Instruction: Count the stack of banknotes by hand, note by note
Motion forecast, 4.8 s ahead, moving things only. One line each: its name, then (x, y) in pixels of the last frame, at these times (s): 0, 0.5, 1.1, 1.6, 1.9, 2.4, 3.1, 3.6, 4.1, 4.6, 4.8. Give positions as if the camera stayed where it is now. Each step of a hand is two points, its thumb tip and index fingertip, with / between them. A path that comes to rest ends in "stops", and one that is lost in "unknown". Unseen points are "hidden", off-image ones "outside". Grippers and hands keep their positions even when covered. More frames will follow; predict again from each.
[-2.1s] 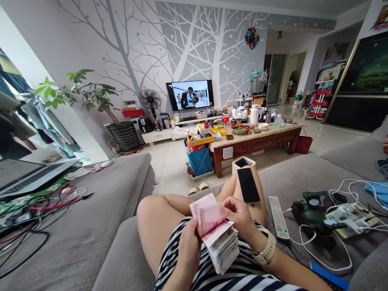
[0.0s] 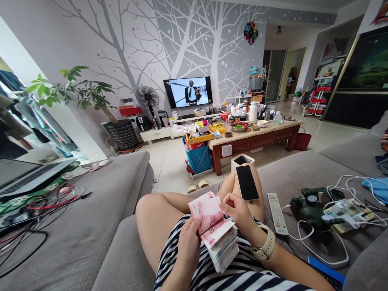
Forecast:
left hand: (203, 215)/(207, 213) (199, 214)/(204, 215) (200, 216)/(205, 223) (200, 215)/(206, 215) (200, 215)/(205, 215) (206, 216)/(209, 211) (199, 215)/(204, 216) stops

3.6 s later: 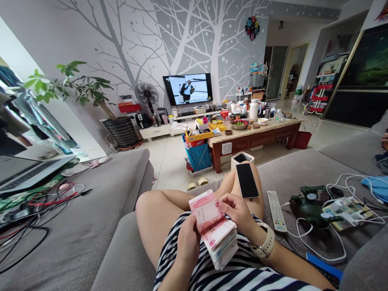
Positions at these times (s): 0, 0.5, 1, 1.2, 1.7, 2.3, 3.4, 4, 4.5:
left hand: (199, 214)/(204, 216) (199, 215)/(204, 216) (200, 214)/(204, 215) (199, 214)/(204, 215) (200, 212)/(204, 214) (204, 212)/(209, 210) (200, 213)/(206, 214) stops

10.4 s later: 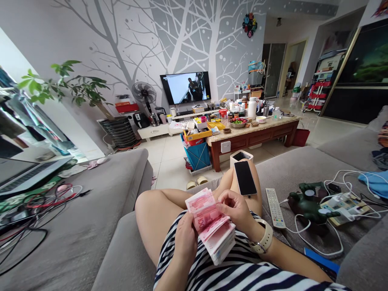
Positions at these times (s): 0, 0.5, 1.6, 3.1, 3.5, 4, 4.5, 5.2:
right hand: (215, 205)/(219, 207) (218, 204)/(219, 212) (218, 199)/(223, 210) (218, 206)/(219, 211) (218, 209)/(220, 215) stops

